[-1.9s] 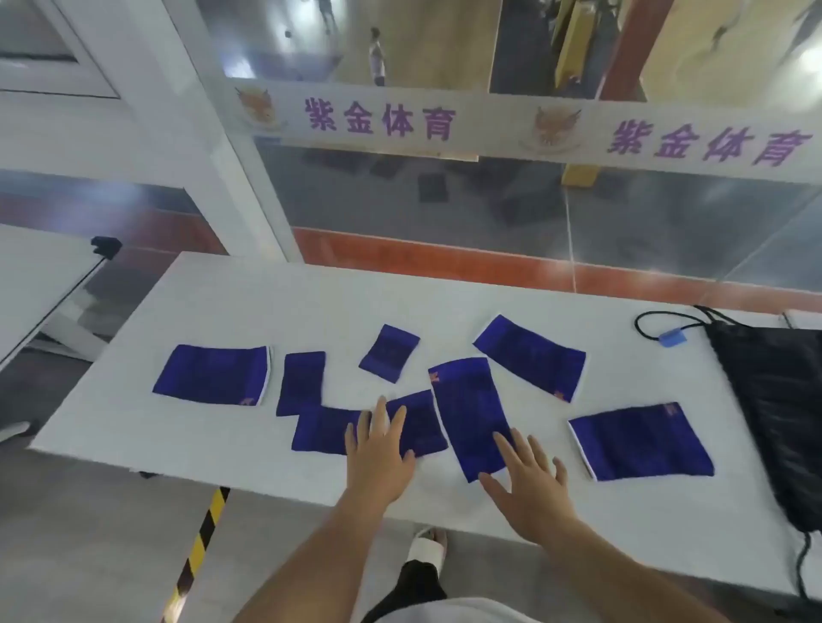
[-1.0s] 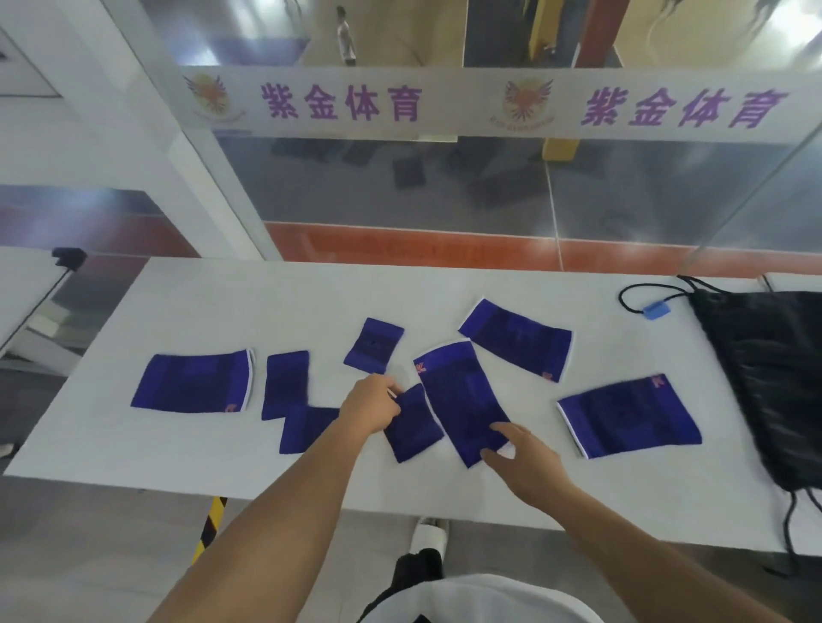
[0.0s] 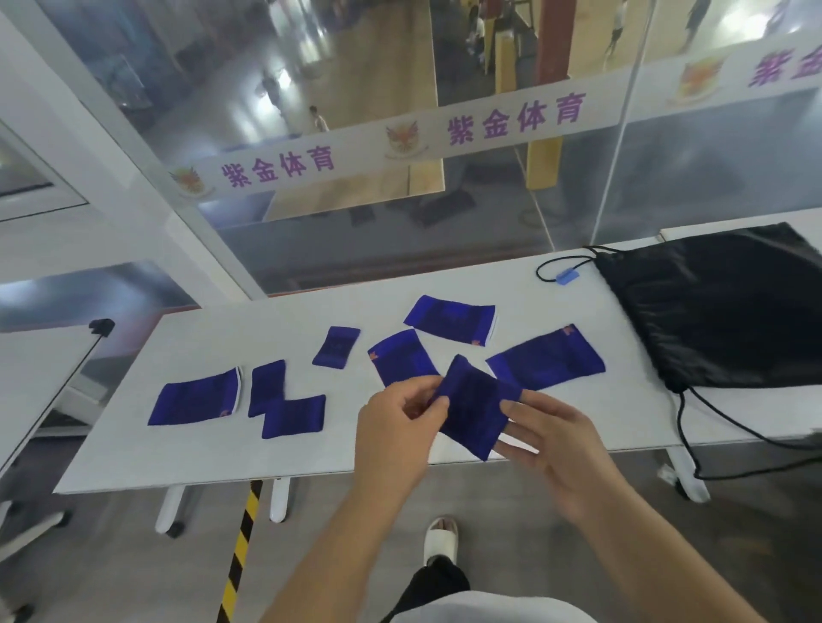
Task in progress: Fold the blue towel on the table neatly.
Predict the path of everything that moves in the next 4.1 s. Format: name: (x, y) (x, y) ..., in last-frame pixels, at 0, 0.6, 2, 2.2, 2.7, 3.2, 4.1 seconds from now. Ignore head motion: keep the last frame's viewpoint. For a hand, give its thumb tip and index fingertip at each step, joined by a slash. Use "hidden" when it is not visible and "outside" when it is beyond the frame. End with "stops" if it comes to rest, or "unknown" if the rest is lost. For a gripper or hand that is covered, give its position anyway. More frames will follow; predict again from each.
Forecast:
small blue cloth band: (473, 407) (547, 457) (358, 429) stops
small blue cloth band: (294, 416) (294, 416) (294, 416) (294, 416) (294, 416) (301, 415) (396, 366)
left hand: (443, 393)/(446, 374) (528, 445)/(508, 406) (345, 436)/(351, 413) (350, 434)/(353, 406) (339, 431)/(344, 396) (284, 407)/(306, 387) (375, 356)/(392, 346)
right hand: (504, 410)/(497, 401) (573, 449)/(557, 424) (363, 434)/(365, 417) (360, 444)/(362, 417) (356, 439)/(362, 416) (353, 442)/(374, 415) (412, 368)/(412, 348)

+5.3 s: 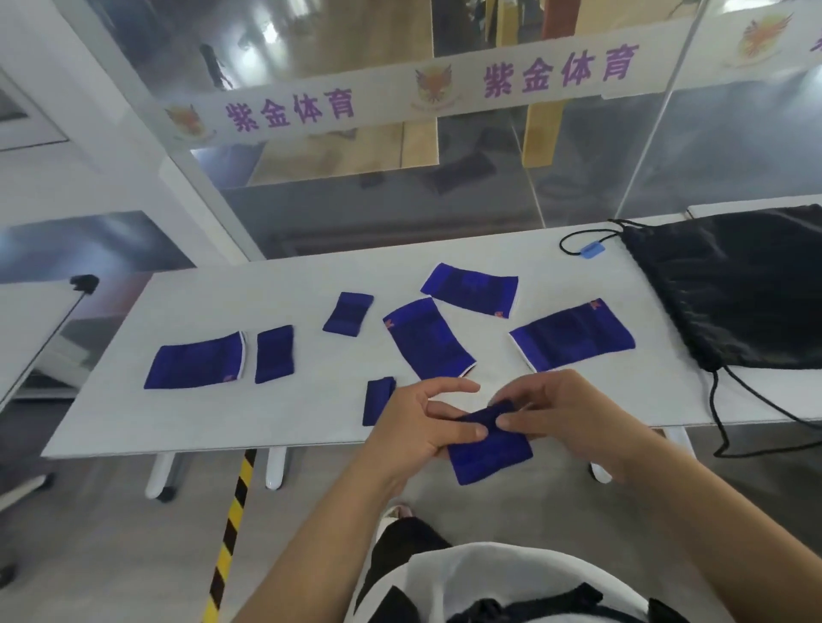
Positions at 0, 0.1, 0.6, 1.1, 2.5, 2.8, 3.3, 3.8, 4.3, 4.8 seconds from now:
small blue cloth band: (489, 443) (475, 445) (401, 416) (380, 414) (387, 409) (386, 409) (386, 409) (386, 409) (386, 409) hidden
small blue cloth band: (348, 313) (348, 313) (348, 313) (348, 313) (348, 313) (348, 313) (350, 313) (349, 309) (414, 297) (499, 331)
left hand: (485, 426)/(477, 386) (471, 432)/(457, 392) (380, 407)/(380, 393) (353, 396)/(356, 380) (364, 398)/(371, 365) (326, 332)/(326, 317) (341, 320)/(334, 308) (338, 309)/(344, 298) (387, 302)/(397, 279) (443, 321)/(460, 304)
right hand: (496, 417)/(487, 403) (478, 413)/(469, 406) (408, 423)/(414, 412) (380, 397)/(383, 391) (380, 409)/(380, 387) (379, 394)/(391, 369) (420, 443)/(441, 423) (415, 390)/(426, 376) (449, 291)/(440, 266) (529, 308)/(519, 304)

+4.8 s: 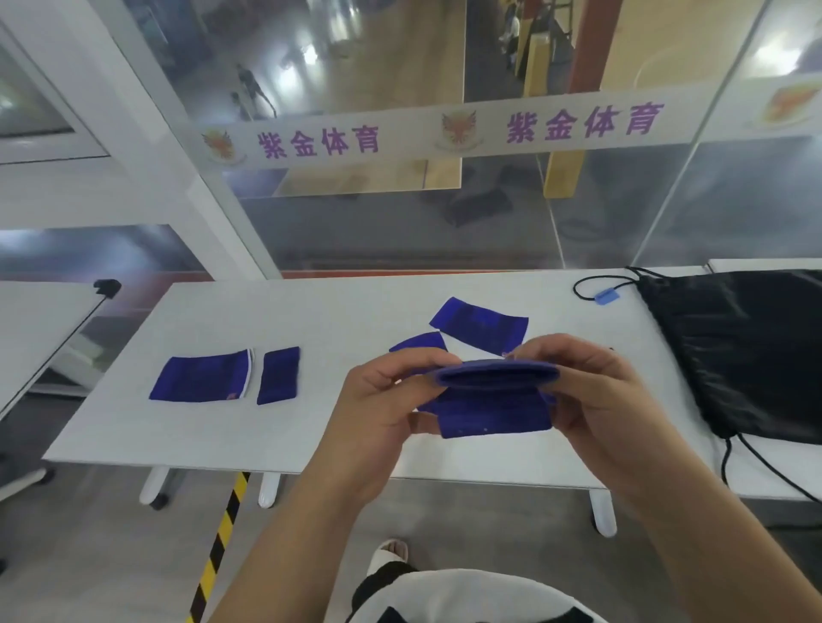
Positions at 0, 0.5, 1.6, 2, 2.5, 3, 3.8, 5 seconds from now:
small blue cloth band: (495, 396) (499, 479) (370, 427) (370, 428) (375, 431) (375, 431) (373, 421) (373, 421)
small blue cloth band: (279, 375) (279, 375) (279, 375) (279, 375) (279, 375) (279, 375) (282, 369) (436, 436)
left hand: (440, 378)/(458, 364) (494, 460)/(492, 423) (363, 427)/(368, 412) (362, 434)/(370, 412) (368, 431)/(376, 406) (369, 433)/(376, 407) (277, 375)/(270, 356) (408, 435)/(426, 402)
right hand: (527, 375)/(517, 370) (512, 456)/(506, 413) (385, 429)/(390, 418) (384, 428)/(387, 420) (373, 444)/(382, 423) (371, 442)/(382, 425) (383, 430)/(409, 414) (459, 431)/(451, 402)

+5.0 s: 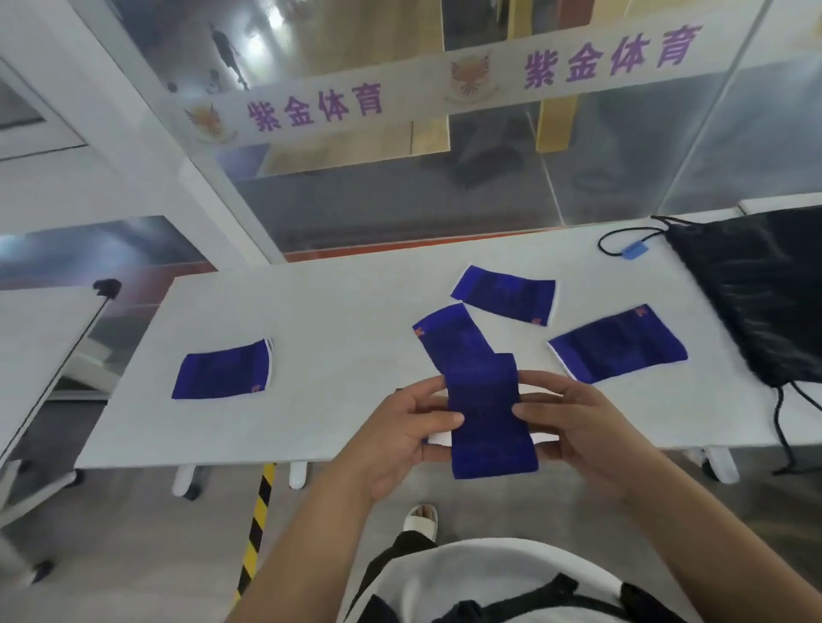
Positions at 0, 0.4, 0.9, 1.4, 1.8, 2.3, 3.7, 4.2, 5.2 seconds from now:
small blue cloth band: (489, 416) (525, 472) (545, 475) (479, 435) (410, 444) (395, 402) (399, 404) (381, 408) (405, 408)
large blue cloth sleeve with white trim: (224, 371) (224, 371) (224, 371) (224, 371) (224, 371) (224, 371) (224, 371) (224, 369) (324, 398)
left hand: (463, 419)/(476, 383) (471, 441)/(499, 438) (482, 428)/(524, 436) (463, 432)/(457, 406) (403, 439)/(402, 408) (387, 404)/(384, 392) (388, 407)/(395, 373) (261, 387)/(247, 370) (312, 375)/(320, 350)
right hand: (516, 410)/(502, 379) (567, 426)/(551, 443) (560, 451)/(552, 437) (492, 427)/(483, 410) (427, 435)/(428, 429) (416, 405)/(424, 391) (410, 421)/(408, 400) (364, 406)/(371, 384) (374, 422)/(388, 398)

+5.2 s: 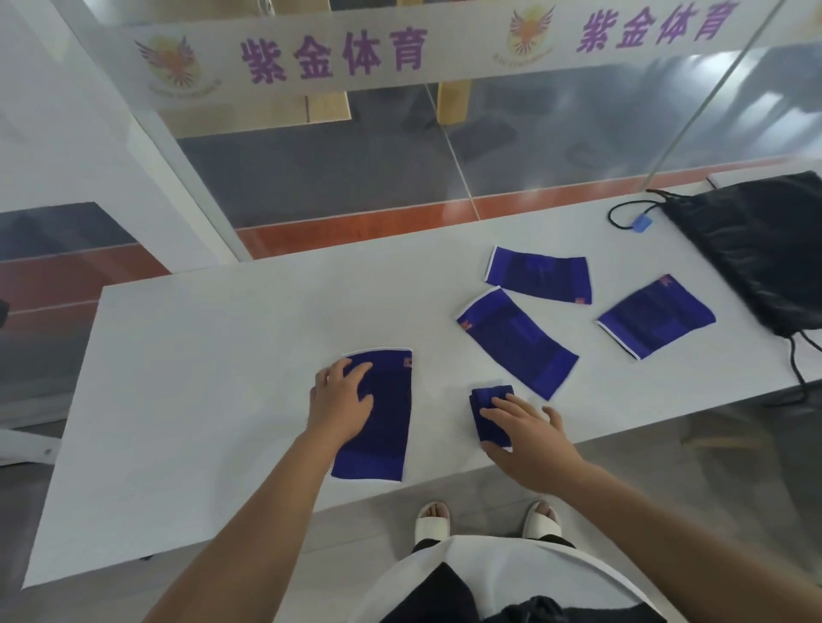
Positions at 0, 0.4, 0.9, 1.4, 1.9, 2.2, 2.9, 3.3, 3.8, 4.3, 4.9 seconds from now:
large blue cloth sleeve with white trim: (376, 415) (377, 424) (380, 425) (377, 399) (381, 421) (383, 424) (384, 431) (384, 431) (389, 429) (389, 416) (394, 412)
left hand: (368, 392)/(367, 361) (377, 459)/(364, 416) (415, 483)/(385, 425) (402, 458)/(380, 416) (389, 517)/(364, 464) (377, 521)/(364, 476) (340, 428)/(347, 422) (364, 422)/(361, 396) (378, 435)/(362, 397) (376, 432)/(354, 396) (372, 396)/(363, 358)
right hand: (482, 437)/(479, 405) (415, 414)/(411, 382) (375, 369)/(365, 344) (379, 347)/(369, 348) (391, 458)/(381, 450) (395, 459)/(385, 453) (400, 465)/(394, 458) (383, 421)/(380, 391) (387, 428)/(387, 389) (387, 428)/(383, 388) (400, 449)/(411, 420)

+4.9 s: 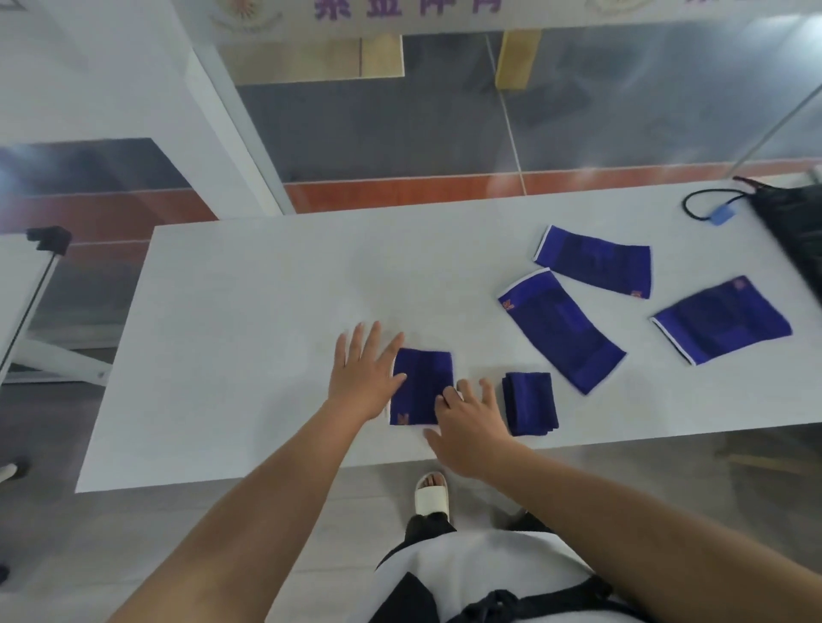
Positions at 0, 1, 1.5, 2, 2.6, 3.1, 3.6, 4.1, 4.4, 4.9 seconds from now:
large blue cloth sleeve with white trim: (561, 330) (561, 330) (565, 333) (567, 325) (581, 339) (585, 344) (583, 348) (611, 314) (526, 342) (423, 409)
left hand: (403, 369)/(397, 329) (573, 332)/(580, 307) (530, 306)/(528, 273) (553, 304)/(544, 290) (620, 361)/(606, 352) (602, 336)/(577, 303) (587, 333)/(562, 290) (618, 293)/(612, 277) (509, 317)/(510, 297) (396, 403)/(402, 382)
right hand: (426, 426)/(439, 397) (581, 364)/(586, 334) (584, 378)/(571, 341) (582, 366)/(561, 334) (639, 394)/(621, 353) (629, 394)/(613, 355) (629, 382)/(612, 344) (648, 322)/(639, 281) (566, 334)/(549, 326) (457, 401)/(449, 398)

